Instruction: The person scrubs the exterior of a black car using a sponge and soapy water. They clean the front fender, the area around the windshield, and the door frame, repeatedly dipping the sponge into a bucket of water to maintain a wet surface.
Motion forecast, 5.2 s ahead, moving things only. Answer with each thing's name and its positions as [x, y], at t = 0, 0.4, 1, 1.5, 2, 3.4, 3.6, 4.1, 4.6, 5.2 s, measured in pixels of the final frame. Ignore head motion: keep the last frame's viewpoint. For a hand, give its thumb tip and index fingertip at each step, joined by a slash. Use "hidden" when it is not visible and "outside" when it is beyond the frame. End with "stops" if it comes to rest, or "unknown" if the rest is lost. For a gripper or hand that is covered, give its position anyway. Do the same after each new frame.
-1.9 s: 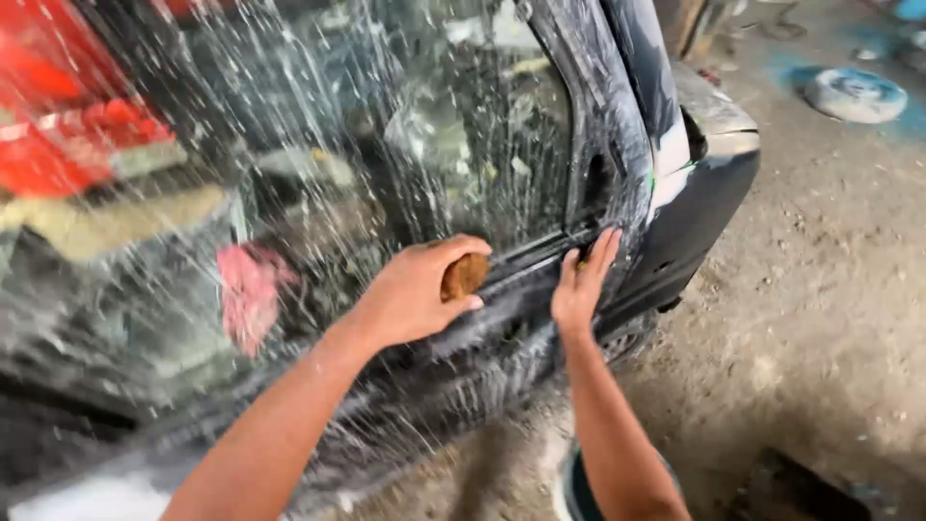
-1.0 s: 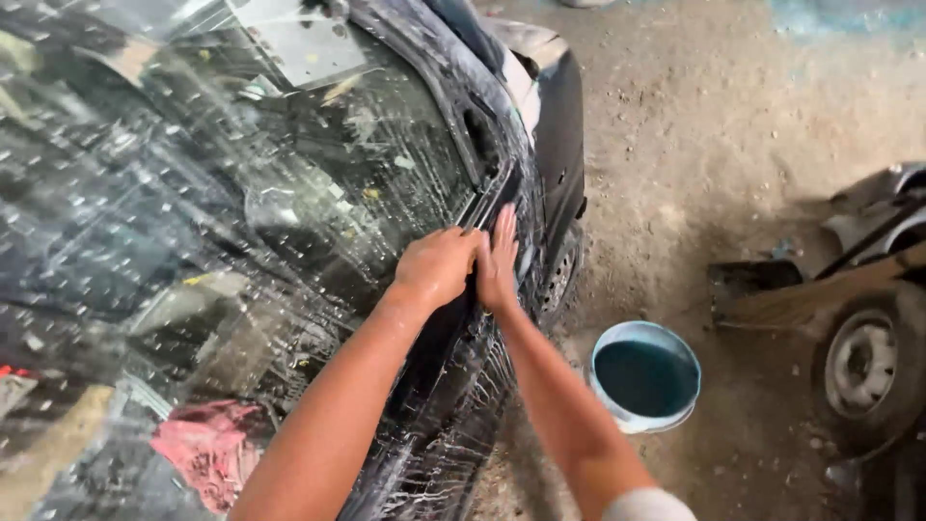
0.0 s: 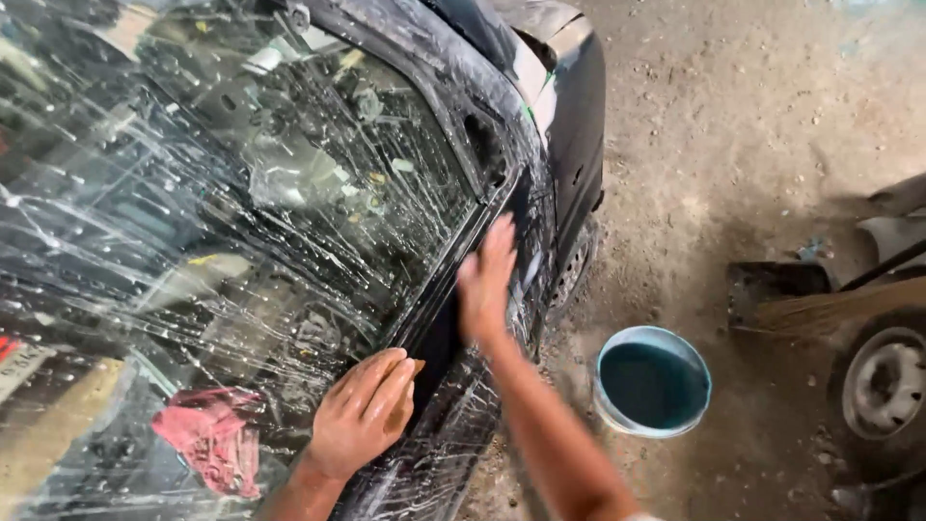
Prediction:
yellow-brown sponge: [405, 394] [403, 392] [399, 399] [400, 397] [404, 392] [404, 380] [406, 375] [396, 383] [482, 269] [507, 242]
left hand: [416, 388]/[413, 365] [414, 385]/[409, 361] [411, 383]/[409, 358] [409, 380]/[412, 361] [413, 381]/[414, 359] [409, 381]/[406, 362] [409, 376]/[408, 351] [400, 387]/[394, 368] [477, 262]/[488, 250] [507, 220]/[503, 222]
right hand: [463, 274]/[494, 226] [486, 234]/[517, 196] [439, 359]/[453, 315] [440, 379]/[460, 338] [463, 338]/[484, 296] [495, 324]/[513, 303] [535, 251]/[550, 238] [534, 256]/[550, 242] [532, 265]/[548, 253] [489, 335]/[516, 315]

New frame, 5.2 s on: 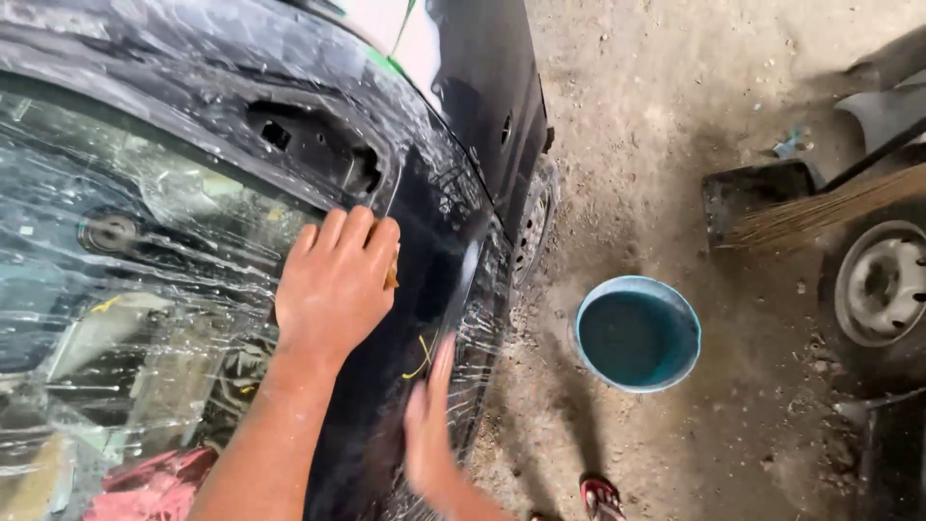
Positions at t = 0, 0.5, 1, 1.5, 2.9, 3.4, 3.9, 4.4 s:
yellow-brown sponge: [392, 272] [392, 264] [390, 271] [392, 265] [396, 269] [398, 272] [400, 273] [372, 270]
dark sandpaper pad: hidden hidden hidden hidden hidden hidden [486, 254] [493, 235]
right hand: [414, 377]/[447, 336] [427, 381]/[454, 345] [440, 338]/[461, 314] [460, 268]/[478, 259] [466, 277]/[485, 257] [464, 283]/[482, 256] [492, 242]/[481, 242] [495, 250]/[496, 233]

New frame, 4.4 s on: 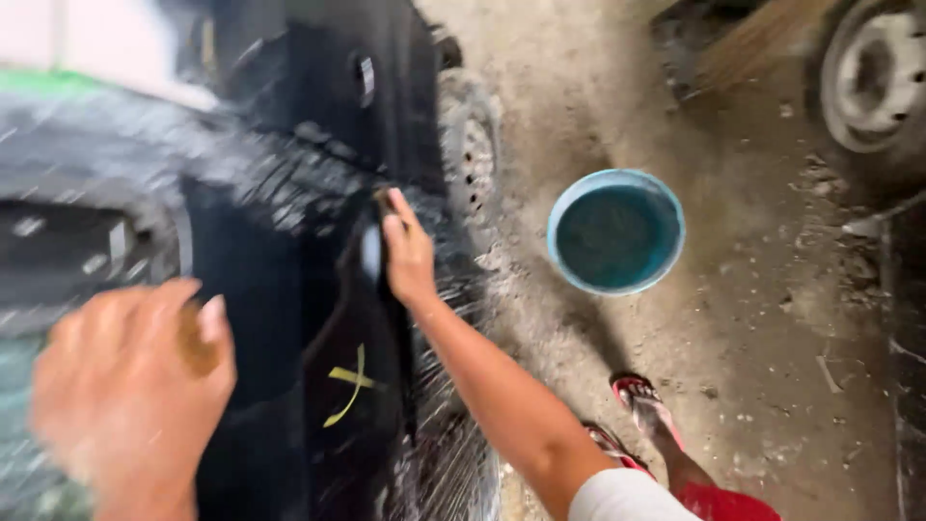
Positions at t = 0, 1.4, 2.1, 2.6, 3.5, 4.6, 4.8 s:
yellow-brown sponge: [195, 340] [232, 301] [241, 294] [243, 292] [249, 287] [244, 287] [241, 285]
dark sandpaper pad: [385, 207] [330, 386] [332, 479] [323, 417] [332, 405] [352, 467] [357, 383]
left hand: [203, 299]/[193, 293] [212, 298]/[194, 293] [207, 293]/[193, 262] [204, 294]/[202, 274] [209, 290]/[204, 260] [214, 282]/[193, 255] [219, 284]/[199, 259]
right hand: [389, 226]/[392, 202] [339, 436]/[344, 372] [326, 483]/[326, 418] [311, 458]/[321, 383] [324, 435]/[332, 370] [341, 464]/[345, 400] [349, 413]/[356, 355]

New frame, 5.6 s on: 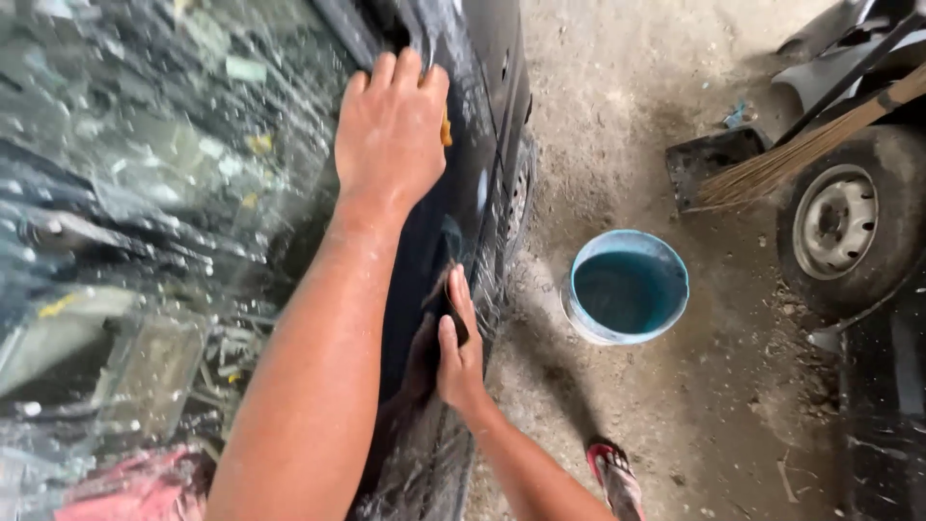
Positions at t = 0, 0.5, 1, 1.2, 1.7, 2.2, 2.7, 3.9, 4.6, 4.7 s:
dark sandpaper pad: [454, 314] [443, 314] [454, 351] [454, 267] [457, 197] hidden hidden [509, 132] [507, 133] [491, 121]
left hand: [425, 119]/[429, 91] [417, 123]/[427, 95] [422, 123]/[424, 88] [425, 128]/[429, 93] [420, 123]/[426, 95] [424, 131]/[421, 104] [431, 102]/[429, 98] [439, 81]/[436, 92] stops
right hand: [439, 324]/[447, 277] [436, 330]/[443, 282] [447, 340]/[458, 300] [445, 292]/[459, 247] [442, 243]/[460, 196] [427, 250]/[444, 194] [428, 244]/[436, 197] [496, 121]/[502, 94] [496, 128]/[500, 105] [489, 123]/[493, 97]

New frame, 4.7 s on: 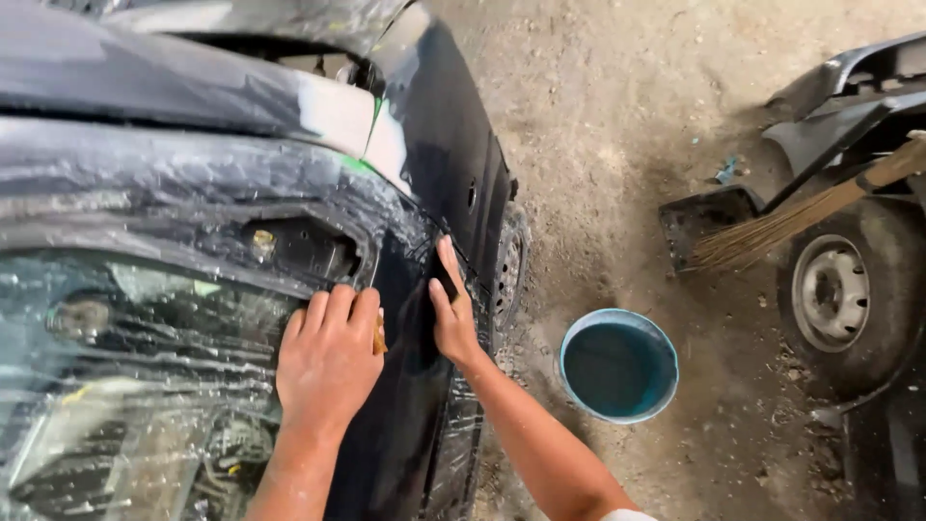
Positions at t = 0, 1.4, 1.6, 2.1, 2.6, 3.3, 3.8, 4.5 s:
dark sandpaper pad: [444, 278] [428, 303] [422, 328] [425, 306] [432, 311] [460, 296] [464, 285] [442, 316]
left hand: [367, 306]/[366, 319] [367, 303]/[365, 318] [362, 302]/[365, 316] [367, 302]/[367, 315] [373, 304]/[364, 313] [372, 299]/[368, 313] [377, 303]/[368, 317] [386, 303]/[364, 326]
right hand: [440, 285]/[448, 252] [421, 312]/[428, 271] [419, 342]/[427, 296] [419, 322]/[428, 280] [434, 305]/[445, 270] [447, 292]/[455, 261] [455, 298]/[468, 276] [430, 336]/[448, 298]

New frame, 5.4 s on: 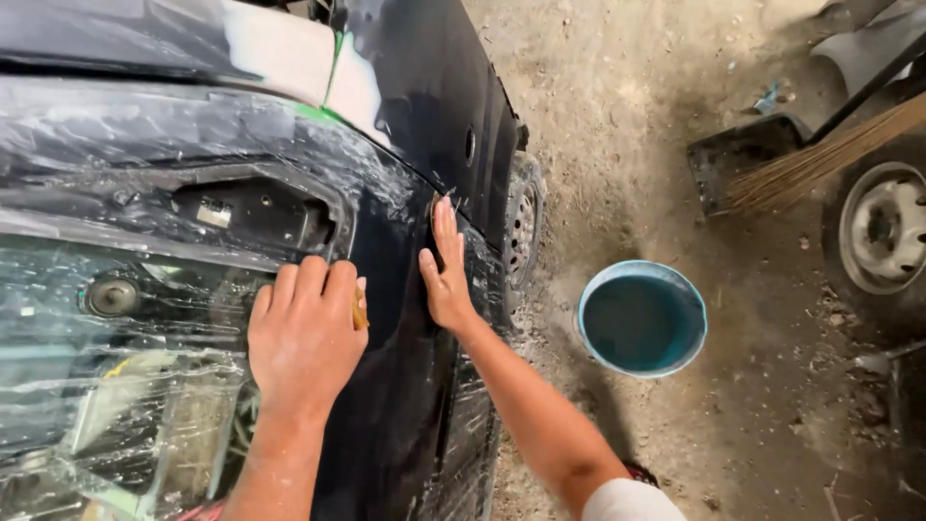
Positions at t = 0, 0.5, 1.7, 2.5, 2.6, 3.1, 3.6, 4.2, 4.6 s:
dark sandpaper pad: [435, 239] [407, 266] [463, 247] hidden hidden hidden hidden hidden hidden
left hand: [358, 272]/[340, 302] [359, 270]/[341, 296] [356, 271]/[342, 297] [360, 266]/[345, 292] [360, 269]/[342, 295] [362, 273]/[343, 296] [367, 277]/[345, 295] [391, 281]/[348, 298] [367, 272]/[352, 286]
right hand: [423, 267]/[437, 222] [397, 317]/[413, 259] [450, 264]/[469, 235] [430, 403]/[454, 365] [450, 296]/[465, 269] [448, 285]/[466, 258] [454, 267]/[468, 235] [416, 361]/[436, 309] [423, 346]/[440, 298]

